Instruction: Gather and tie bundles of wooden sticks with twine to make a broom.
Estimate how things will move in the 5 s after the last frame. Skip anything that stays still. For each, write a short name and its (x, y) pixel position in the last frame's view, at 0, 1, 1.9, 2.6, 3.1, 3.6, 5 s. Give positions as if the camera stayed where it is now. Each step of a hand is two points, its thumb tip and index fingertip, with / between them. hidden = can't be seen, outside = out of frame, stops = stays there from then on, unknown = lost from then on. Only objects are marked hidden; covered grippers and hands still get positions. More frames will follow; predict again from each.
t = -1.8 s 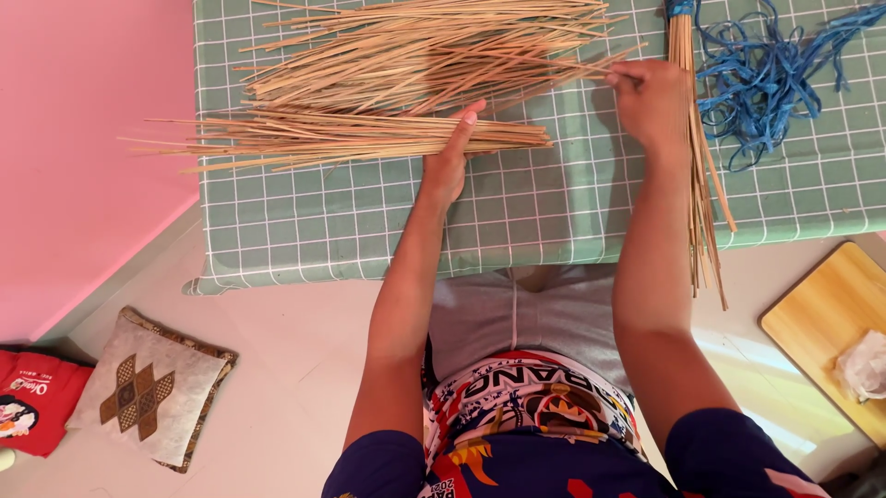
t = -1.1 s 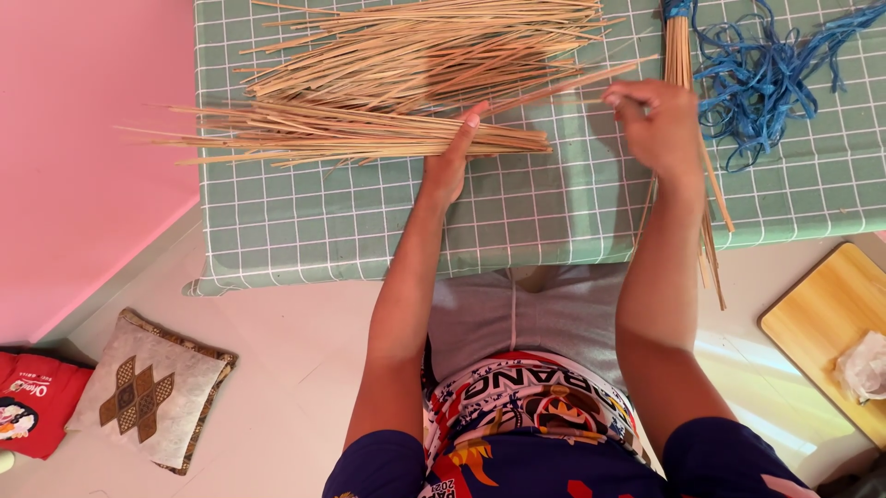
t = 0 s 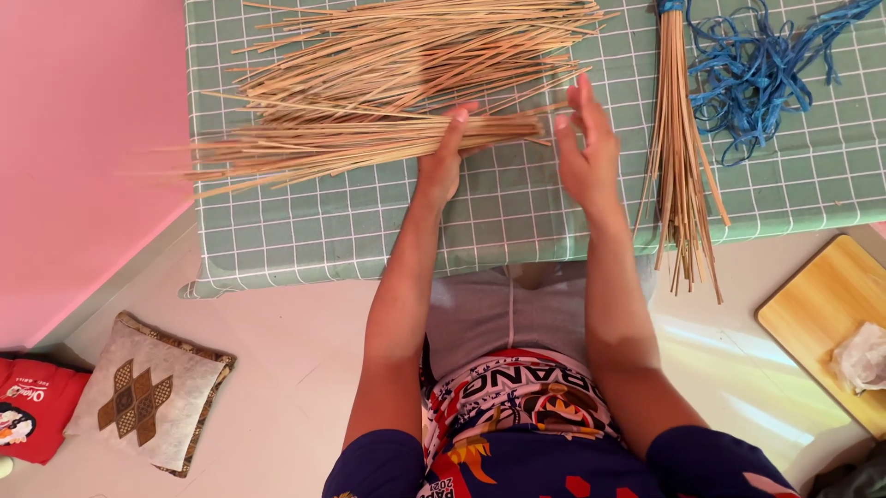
thin wooden stick: hidden (369, 112) (588, 147) (676, 150) (654, 132) (741, 76) (529, 114)
left hand: (462, 112)/(473, 101) (450, 111)/(463, 109) stops
right hand: (560, 121)/(582, 76) (537, 150)/(553, 138) (782, 132)/(799, 113) (870, 163)/(868, 167) (863, 91)/(865, 86) (707, 76)/(700, 67) (653, 108)/(689, 109)

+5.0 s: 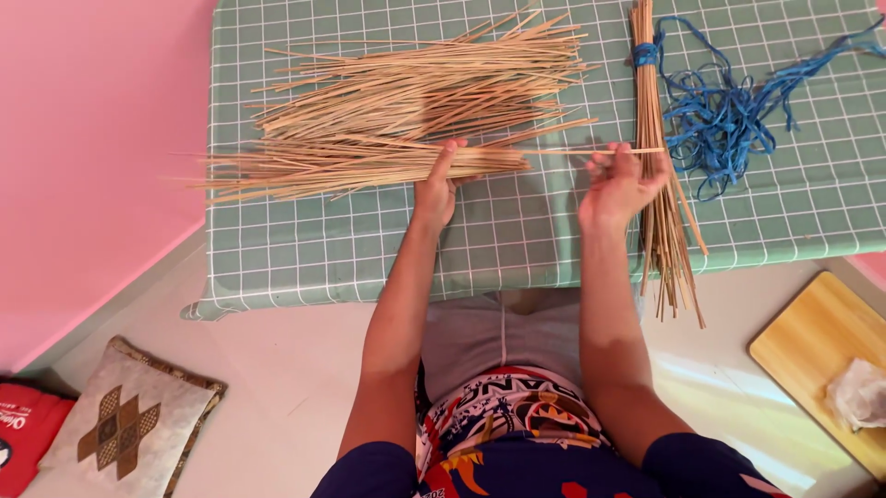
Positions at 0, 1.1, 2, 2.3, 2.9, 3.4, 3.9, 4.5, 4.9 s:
thin wooden stick: (491, 142) (491, 142) (491, 142) (491, 142) (491, 132) (409, 121) (420, 154) hidden hidden
left hand: (451, 144)/(458, 145) (454, 149)/(463, 149) (440, 144)/(466, 170) (442, 142)/(462, 168) (439, 140)/(463, 165) (438, 140)/(446, 113) (433, 139)/(452, 132) (451, 144)/(462, 146) (450, 143)/(461, 141)
right hand: (629, 148)/(661, 149) (524, 170)/(530, 144) (530, 159)/(518, 162) (521, 143)/(521, 117) (566, 134)/(560, 134) (517, 157)/(499, 155) (543, 155)/(597, 127) (528, 160)/(540, 130) (547, 158)/(569, 130)

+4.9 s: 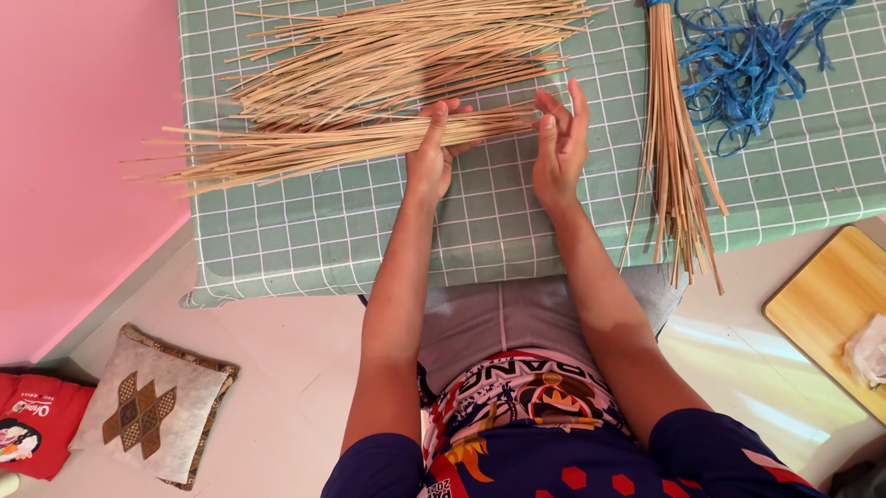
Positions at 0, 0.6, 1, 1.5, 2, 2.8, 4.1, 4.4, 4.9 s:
right hand: (550, 118)/(574, 84) (551, 112)/(581, 99) (554, 110)/(581, 107) (523, 122)/(544, 85) (546, 116)/(557, 88) (540, 112)/(554, 108) (552, 120)/(541, 108) (530, 130)/(528, 100) (511, 142)/(536, 94)

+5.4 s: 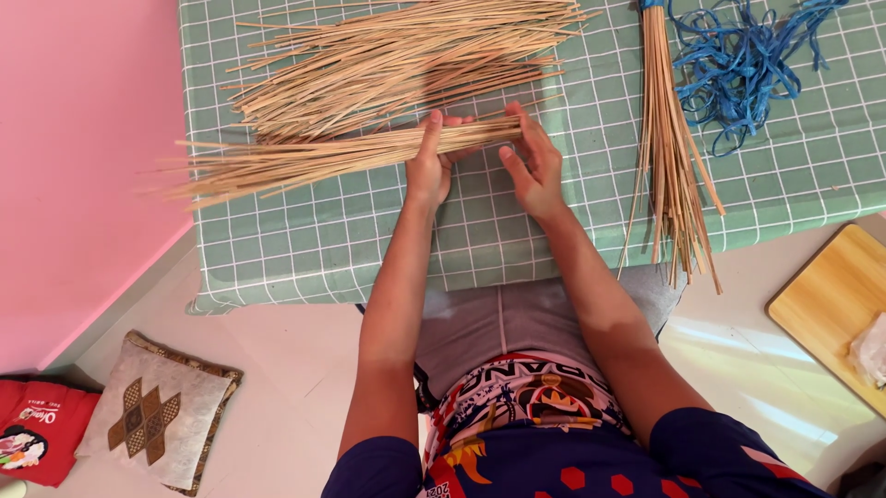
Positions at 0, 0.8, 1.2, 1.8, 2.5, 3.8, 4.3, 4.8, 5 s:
thin wooden stick: hidden hidden (403, 111) (480, 95) (372, 121) hidden hidden hidden hidden
left hand: (434, 114)/(455, 121) (436, 111)/(453, 122) (436, 109)/(449, 118) (438, 108)/(450, 100) (449, 113)/(460, 104) (444, 111)/(444, 119) (441, 112)/(436, 123) stops
right hand: (501, 150)/(514, 110) (530, 92)/(534, 53) (533, 93)/(527, 91) (625, 81)/(627, 69) (538, 115)/(539, 98) (526, 126)/(518, 117) (517, 111)/(524, 93) (518, 122)/(524, 119) (521, 117)/(529, 114)

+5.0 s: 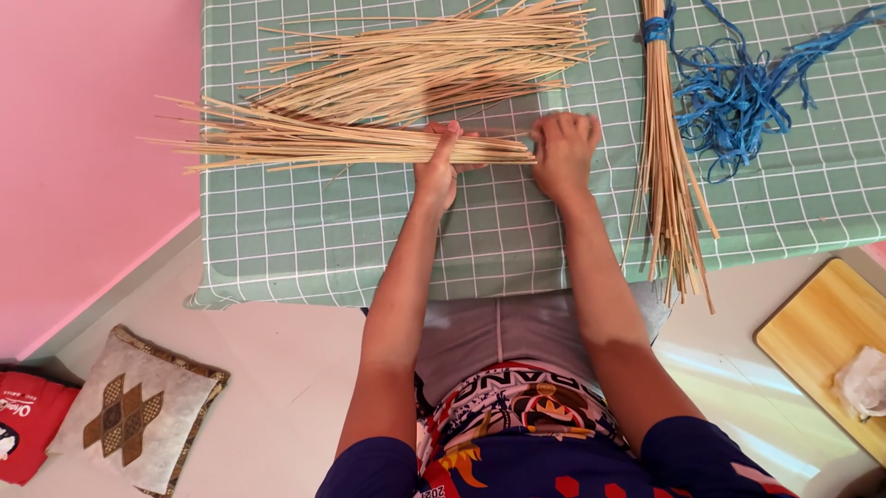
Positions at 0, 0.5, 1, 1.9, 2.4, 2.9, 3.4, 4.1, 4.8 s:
thin wooden stick: (426, 133) (457, 117) (484, 69) (392, 128) (390, 131) hidden hidden hidden hidden
left hand: (453, 122)/(450, 133) (455, 123)/(452, 131) (457, 123)/(452, 131) (466, 128)/(473, 120) (447, 120)/(454, 106) (451, 121)/(456, 107) (451, 122)/(457, 109) (453, 121)/(457, 108) (458, 123)/(461, 118)
right hand: (530, 134)/(537, 132) (570, 122)/(568, 123) (630, 129)/(621, 126) (531, 140)/(512, 130) (523, 153)/(562, 103) (521, 152)/(574, 106) (523, 159)/(557, 124) (538, 150)/(559, 120) (527, 159)/(546, 123)

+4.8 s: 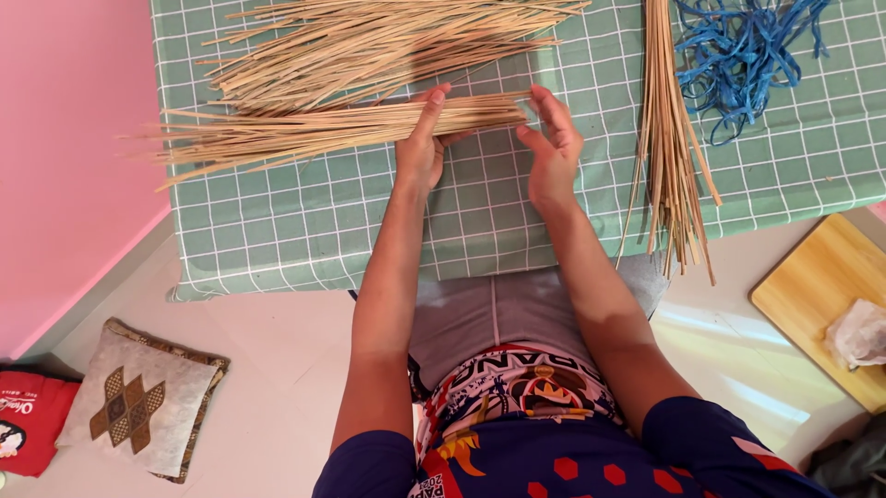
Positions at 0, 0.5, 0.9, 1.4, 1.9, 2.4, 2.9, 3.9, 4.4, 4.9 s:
blue twine strand: (814, 6) (814, 6) (814, 6) (814, 6) (814, 6) (814, 6) (814, 6) outside outside (410, 106)
left hand: (440, 95)/(443, 89) (435, 95)/(439, 96) (433, 94)/(444, 98) (432, 95)/(437, 93) (431, 96)/(447, 103) (413, 106)/(435, 97) (436, 102)/(444, 123) (438, 100)/(448, 121) (433, 100)/(445, 126) (431, 96)/(447, 125)
right hand: (518, 131)/(537, 90) (499, 144)/(510, 98) (490, 148)/(519, 98) (489, 141)/(533, 87) (468, 143)/(457, 100) (479, 135)/(490, 138) outside/(652, 14) outside outside (351, 179)/(345, 178)

